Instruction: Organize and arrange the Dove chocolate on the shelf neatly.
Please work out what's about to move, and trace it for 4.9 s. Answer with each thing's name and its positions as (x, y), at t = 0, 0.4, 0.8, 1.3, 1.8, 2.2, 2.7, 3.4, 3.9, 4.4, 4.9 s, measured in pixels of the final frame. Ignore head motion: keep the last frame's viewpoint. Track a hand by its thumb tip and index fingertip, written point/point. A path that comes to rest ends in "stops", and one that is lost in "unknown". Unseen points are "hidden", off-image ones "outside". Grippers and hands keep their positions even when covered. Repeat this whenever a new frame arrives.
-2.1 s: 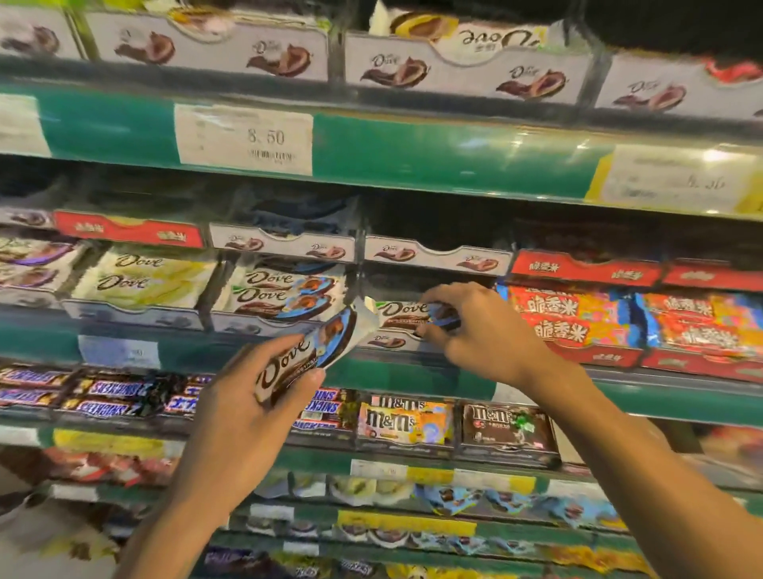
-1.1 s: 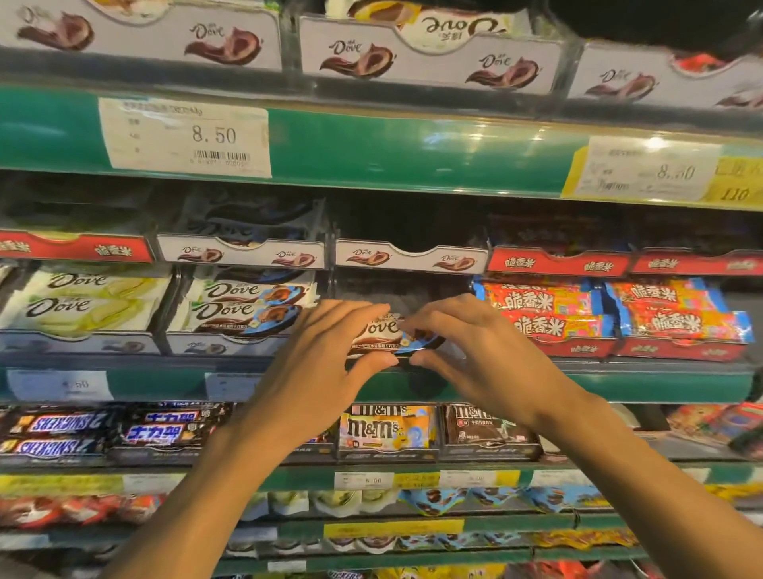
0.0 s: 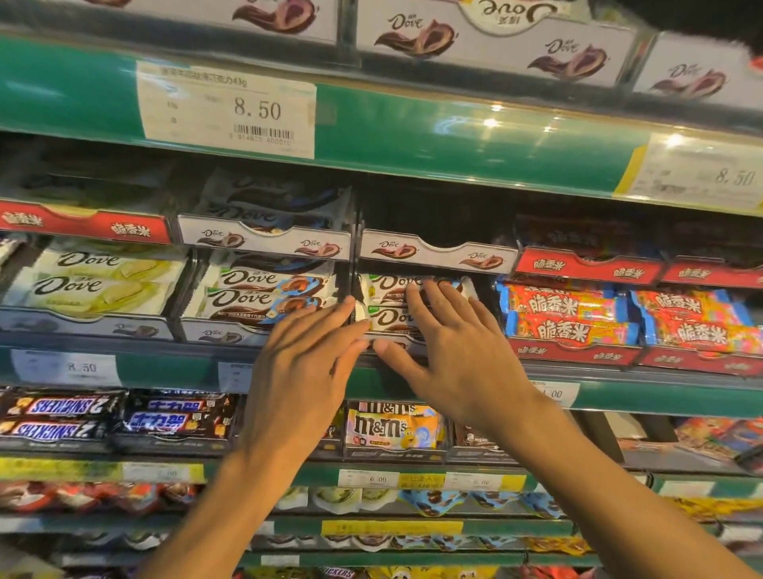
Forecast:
left hand: (358, 351)/(362, 320) (362, 348)/(365, 323) (414, 389)/(412, 369) outside outside outside outside outside outside outside outside
right hand: (378, 337)/(409, 278) (382, 343)/(407, 297) (506, 399)/(500, 388) outside outside outside outside outside outside outside outside

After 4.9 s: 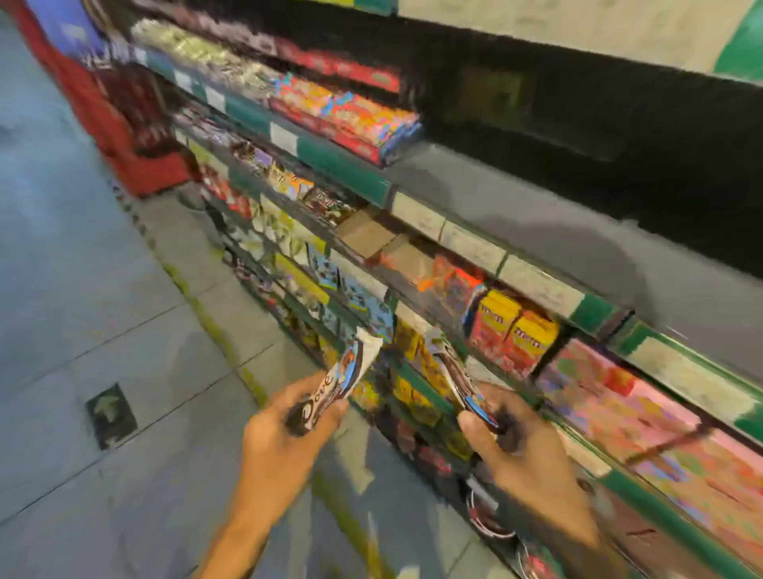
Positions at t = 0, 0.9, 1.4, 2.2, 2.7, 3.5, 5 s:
white Dove chocolate bar: (340, 380) (121, 231) (145, 116) (197, 60) (219, 65) (237, 69) (229, 62)
white Dove chocolate bar: (463, 384) (225, 226) (236, 116) (276, 96) (282, 81) stops
left hand: (344, 408)/(336, 383) (135, 252)/(125, 240) (151, 130)/(152, 126) (195, 74)/(210, 62) (221, 75)/(235, 54) (227, 83)/(235, 79) (213, 95)/(220, 92)
right hand: (464, 413)/(465, 393) (213, 232)/(218, 219) (205, 107)/(225, 104) (243, 83)/(255, 72) (226, 81)/(236, 69) (236, 81)/(258, 71) (221, 100)/(226, 100)

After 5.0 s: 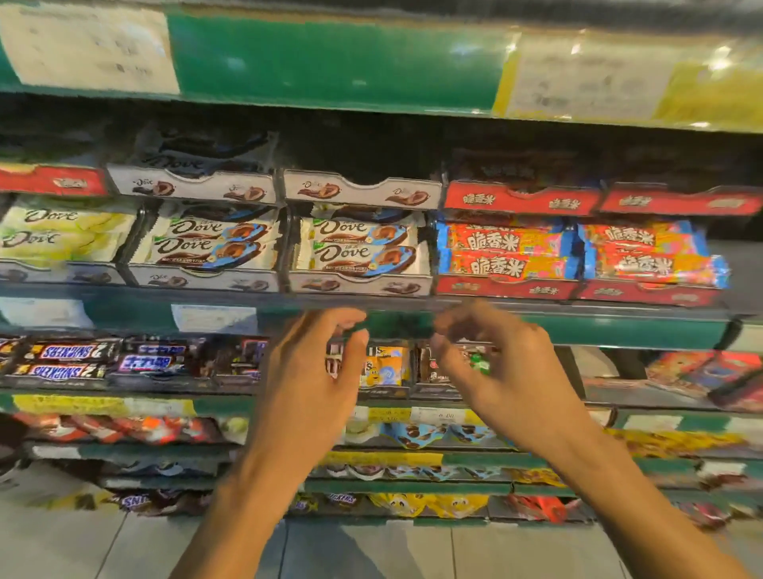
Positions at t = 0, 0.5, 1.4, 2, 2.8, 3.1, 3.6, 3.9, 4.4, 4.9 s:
white Dove chocolate bar: hidden hidden outside outside outside outside outside outside outside (518, 552)
left hand: (362, 334)/(364, 319) (727, 490)/(723, 477) outside outside outside outside outside outside outside outside
right hand: (433, 341)/(432, 333) outside outside outside outside outside outside outside outside outside/(542, 548)

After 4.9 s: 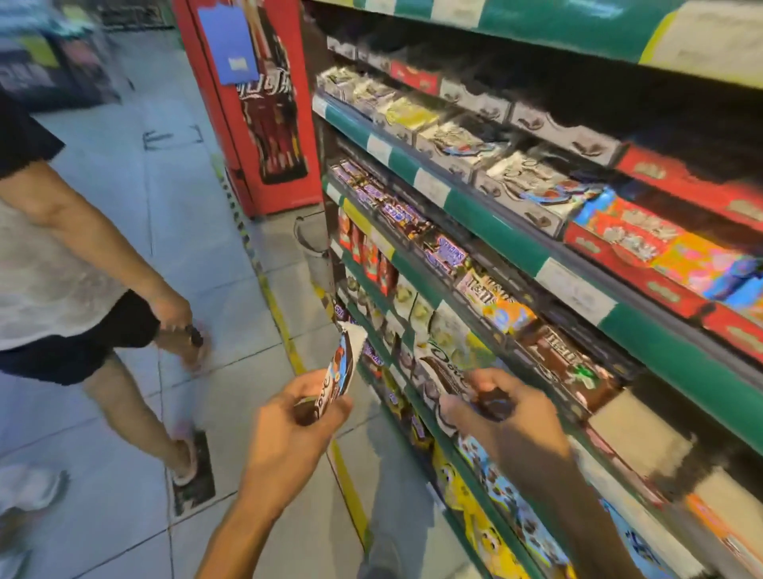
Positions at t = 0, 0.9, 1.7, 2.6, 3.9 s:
white Dove chocolate bar: (337, 372) (437, 163) (451, 149) (521, 162) (514, 170)
white Dove chocolate bar: (447, 377) (527, 184) (529, 184) (554, 169) (554, 169)
left hand: (348, 396)/(344, 377) (431, 177)/(439, 157) (443, 163)/(460, 138) (497, 174)/(524, 140) (486, 179)/(496, 171)
right hand: (443, 398)/(459, 383) (498, 182)/(531, 169) (493, 174)/(533, 163) (519, 185)/(547, 165) (481, 180)/(543, 158)

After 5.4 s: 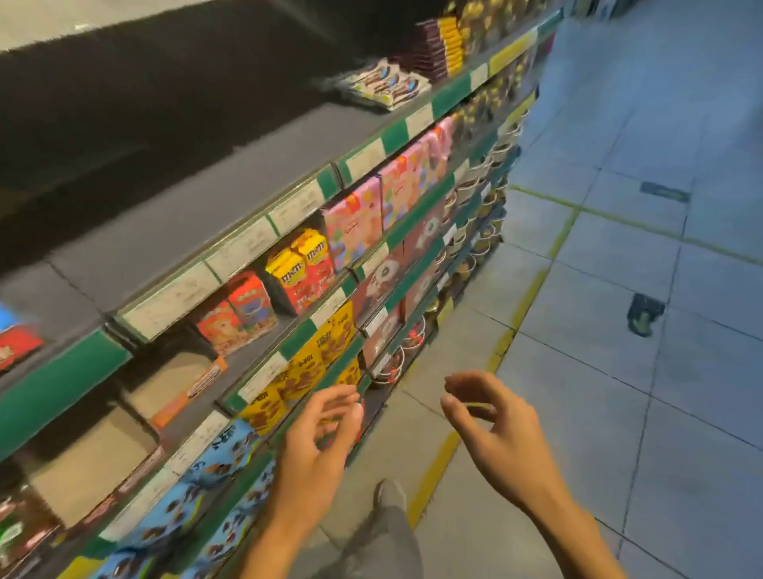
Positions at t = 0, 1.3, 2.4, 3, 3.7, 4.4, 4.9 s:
white Dove chocolate bar: hidden (403, 34) (373, 60) (379, 35) (394, 185) outside hidden
white Dove chocolate bar: (399, 91) (399, 91) (398, 89) (403, 58) (385, 157) (255, 565) outside
left hand: (365, 405)/(363, 390) (411, 77)/(410, 66) (379, 73)/(366, 71) (382, 46)/(370, 63) (401, 198)/(373, 216) outside unknown
right hand: (444, 396)/(442, 385) (451, 90)/(446, 84) (409, 86)/(394, 76) (422, 59)/(406, 57) (408, 161)/(402, 159) (281, 555)/(265, 541) outside

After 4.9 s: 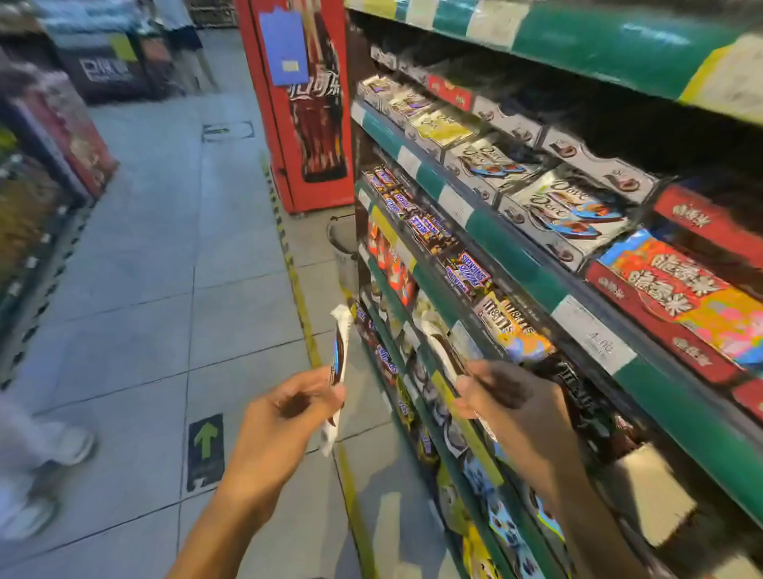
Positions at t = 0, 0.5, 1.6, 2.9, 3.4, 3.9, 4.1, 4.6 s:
white Dove chocolate bar: (337, 372) (406, 211) (473, 142) (587, 135) (571, 121) stops
white Dove chocolate bar: (453, 364) (491, 227) (623, 151) hidden hidden (639, 133) stops
left hand: (345, 387)/(342, 372) (411, 231)/(415, 219) (475, 169)/(492, 140) (543, 131)/(548, 124) (544, 131)/(549, 126) (545, 134)/(548, 127) (545, 132)/(550, 122) (516, 248)/(539, 244)
right hand: (448, 382)/(459, 370) (480, 229)/(497, 239) (607, 147)/(611, 148) (603, 143)/(626, 136) (545, 158)/(588, 152) (542, 159)/(592, 147) (551, 155)/(600, 127) (555, 310)/(576, 311)

